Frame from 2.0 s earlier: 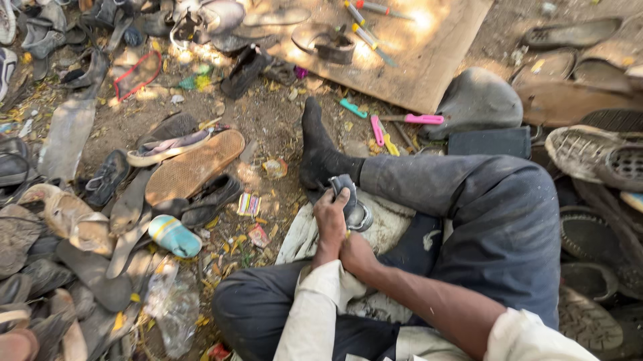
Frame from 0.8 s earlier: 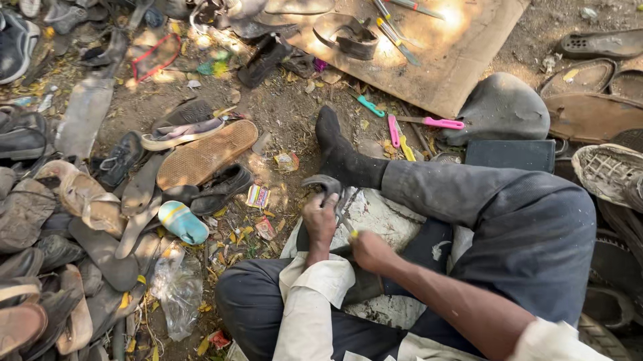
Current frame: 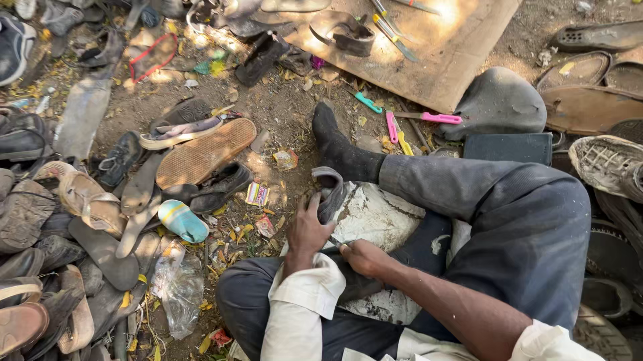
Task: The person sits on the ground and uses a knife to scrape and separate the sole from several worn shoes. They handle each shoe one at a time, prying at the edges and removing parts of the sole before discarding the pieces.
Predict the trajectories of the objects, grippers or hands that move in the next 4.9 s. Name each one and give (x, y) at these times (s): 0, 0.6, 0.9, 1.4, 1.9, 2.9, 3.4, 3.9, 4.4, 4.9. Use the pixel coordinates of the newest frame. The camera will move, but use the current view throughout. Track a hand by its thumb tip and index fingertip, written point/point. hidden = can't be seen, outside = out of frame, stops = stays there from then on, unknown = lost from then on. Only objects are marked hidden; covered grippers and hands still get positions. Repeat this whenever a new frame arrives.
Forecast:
yellow-handled knife: (339, 244) (368, 268) (356, 260) (356, 267) (363, 252) (326, 202) (339, 242) (344, 249) (358, 241) (371, 234)
dark shoe with grey insole: (328, 198) (337, 202) (326, 203) (331, 207) (321, 214) (316, 215) (316, 225) (323, 252) (315, 282) (320, 231)
left hand: (334, 222)/(315, 191) (346, 201)/(324, 195) (334, 196)/(322, 197) (321, 191)/(322, 197) (306, 207)/(290, 204) (317, 199)/(313, 204) (312, 212)/(306, 216) (309, 240)/(303, 242) (289, 271)/(283, 268) (349, 211)/(300, 193)
right hand: (343, 251)/(348, 261) (368, 274)/(372, 286) (353, 268)/(355, 279) (355, 286)/(356, 301) (371, 268)/(368, 254) (340, 219)/(340, 215) (348, 251)/(350, 245) (363, 261)/(345, 243) (349, 269)/(347, 264) (380, 245)/(371, 232)

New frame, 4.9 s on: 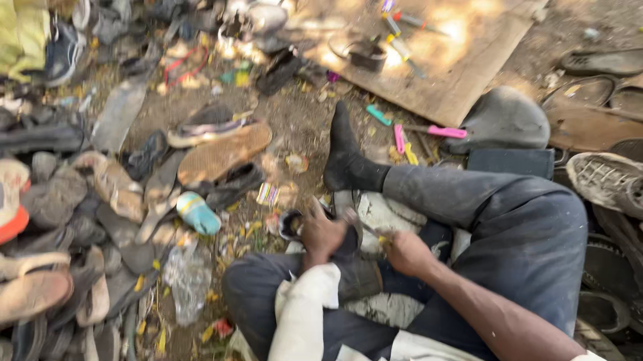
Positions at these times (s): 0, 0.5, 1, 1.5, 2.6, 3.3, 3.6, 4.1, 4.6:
yellow-handled knife: (376, 235) (399, 226) (366, 199) (362, 201) (398, 193) (380, 225) (375, 230) (340, 208) (343, 227)
dark shoe with grey insole: (327, 229) (336, 221) (346, 216) (340, 223) hidden hidden hidden hidden hidden
worn black shoe: (235, 187) (235, 187) (235, 187) (235, 187) (308, 198) (326, 195) (328, 197) (324, 196) (330, 211)
left hand: (356, 210)/(310, 191) (331, 224)/(332, 217) (272, 9)/outside (273, 213)/(271, 212) (302, 225)/(302, 222) (324, 213)/(326, 210) (331, 209)/(328, 210) stops
right hand: (384, 245)/(376, 233) (408, 239)/(400, 222) (358, 217)/(373, 221) (356, 230)/(360, 230) (392, 212)/(395, 222) (394, 241)/(393, 228) (385, 239)/(388, 232) (349, 222)/(350, 219) (344, 232)/(351, 235)

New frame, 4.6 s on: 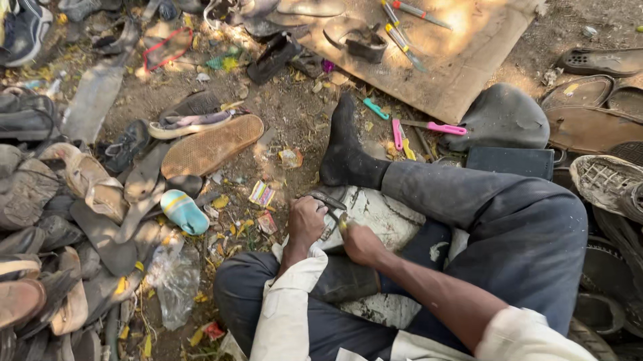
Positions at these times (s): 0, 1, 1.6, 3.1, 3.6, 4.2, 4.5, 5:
yellow-handled knife: (340, 223) (329, 241) (358, 220) (365, 222) (353, 213) (344, 215) (330, 211) (322, 233)
worn black shoe: (325, 206) (327, 202) (350, 197) (336, 204) (321, 197) (323, 191) (319, 194) (310, 184)
left hand: (327, 208)/(323, 209) (327, 208)/(317, 197) (358, 206)/(351, 204) (358, 215)/(355, 217) (336, 191)/(332, 191) (335, 205)/(323, 205) (323, 197)/(319, 200) (311, 189)/(306, 191)
right hand: (341, 228)/(347, 231) (331, 248)/(336, 261) (357, 224)/(359, 235) (359, 224)/(366, 228) (354, 219)/(356, 235) (338, 219)/(345, 231) (325, 213)/(329, 229) (322, 244)/(324, 245)

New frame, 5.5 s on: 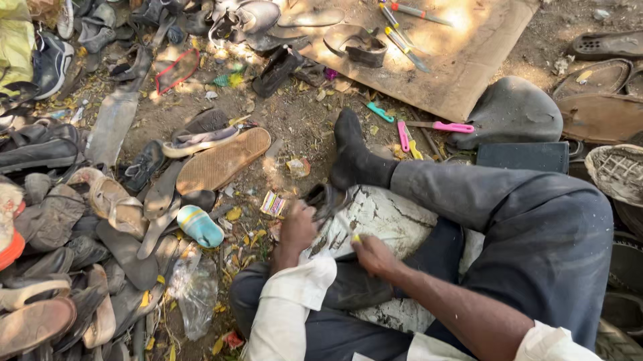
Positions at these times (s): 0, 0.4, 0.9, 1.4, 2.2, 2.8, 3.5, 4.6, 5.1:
yellow-handled knife: (350, 231) (361, 228) (350, 244) (348, 246) (350, 221) (371, 224) (367, 228) (354, 223) (350, 201)
worn black shoe: (320, 203) (337, 206) (339, 207) (330, 217) (322, 221) (319, 220) (323, 215) (334, 218) (340, 219)
left hand: (319, 220)/(315, 213) (354, 219)/(339, 219) (342, 206)/(345, 201) (320, 208)/(316, 208) (324, 228)/(307, 224) (321, 221)/(305, 215) (346, 232)/(314, 210) (196, 40)/outside (289, 221)/(281, 219)
right hand: (352, 240)/(354, 250) (356, 230)/(356, 243) (347, 243)/(350, 266) (346, 250)/(346, 257) (353, 229)/(341, 223) (378, 234)/(369, 226) (378, 234)/(367, 227) (357, 232)/(362, 225) (348, 229)/(350, 223)

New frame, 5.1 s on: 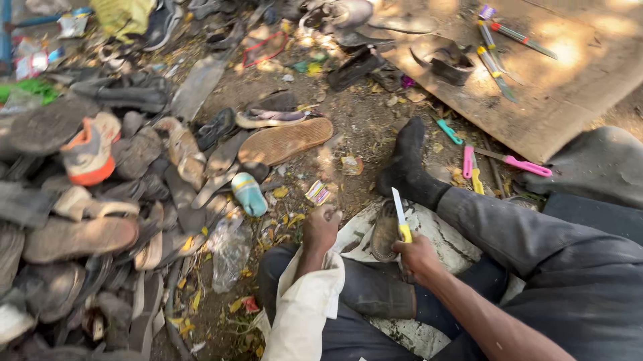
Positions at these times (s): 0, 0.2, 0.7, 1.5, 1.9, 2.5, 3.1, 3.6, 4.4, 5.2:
yellow-handled knife: (402, 218) (488, 202) (441, 215) (443, 215) (449, 230) (460, 238) (428, 268) (374, 237) (378, 250) (373, 276)
worn black shoe: (387, 232) (444, 209) hidden hidden hidden hidden hidden hidden hidden hidden
tan shoe: (285, 141) (285, 141) (282, 136) (330, 184) (332, 190) (341, 211) (361, 212) (360, 207) (368, 210) (385, 211)
left hand: (337, 218)/(329, 213) (323, 201)/(316, 202) (326, 132)/(321, 108) (320, 220)/(305, 207) (331, 217)/(323, 202) (335, 212)/(332, 206) (361, 226)/(360, 223) (361, 245)/(360, 246) (362, 236)/(361, 234) (364, 236)/(362, 231)
right hand: (393, 244)/(395, 239) (413, 238)/(417, 236) (432, 228)/(435, 227) (433, 232)/(446, 241) (444, 250)/(453, 257) (453, 257)/(464, 265) (430, 275)/(438, 280) (389, 257)/(391, 252) (385, 257)/(390, 264) (372, 290)/(375, 292)

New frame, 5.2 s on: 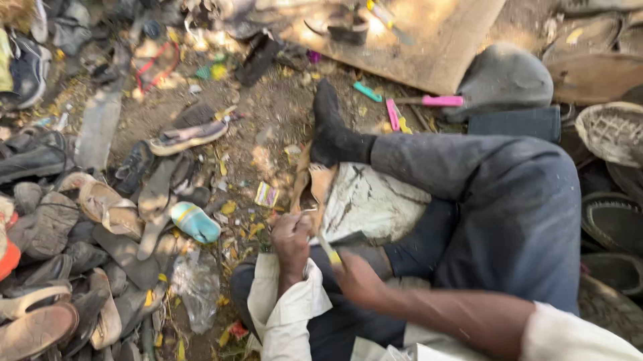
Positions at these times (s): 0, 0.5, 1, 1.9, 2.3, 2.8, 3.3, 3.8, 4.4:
yellow-handled knife: (330, 251) (360, 223) (368, 227) (343, 291) (372, 251) (378, 227) (387, 212) (349, 204) (322, 202)
tan shoe: (313, 188) (316, 193) (331, 195) (331, 191) (329, 192) (323, 201) (298, 193) (279, 196) (275, 186)
left hand: (304, 218)/(302, 214) (305, 229)/(308, 231) (343, 232)/(342, 232) (334, 204)/(325, 207) (326, 238)/(333, 221) (338, 230)/(327, 236) (349, 212)/(338, 192) (332, 190)/(328, 186) (308, 174)/(305, 171)
right hand: (333, 264)/(337, 265) (368, 237)/(371, 249) (377, 227)/(381, 230) (343, 290)/(347, 289) (380, 267)/(382, 274) (383, 240)/(384, 251) (394, 227)/(389, 235) (355, 210)/(357, 219) (322, 214)/(330, 214)

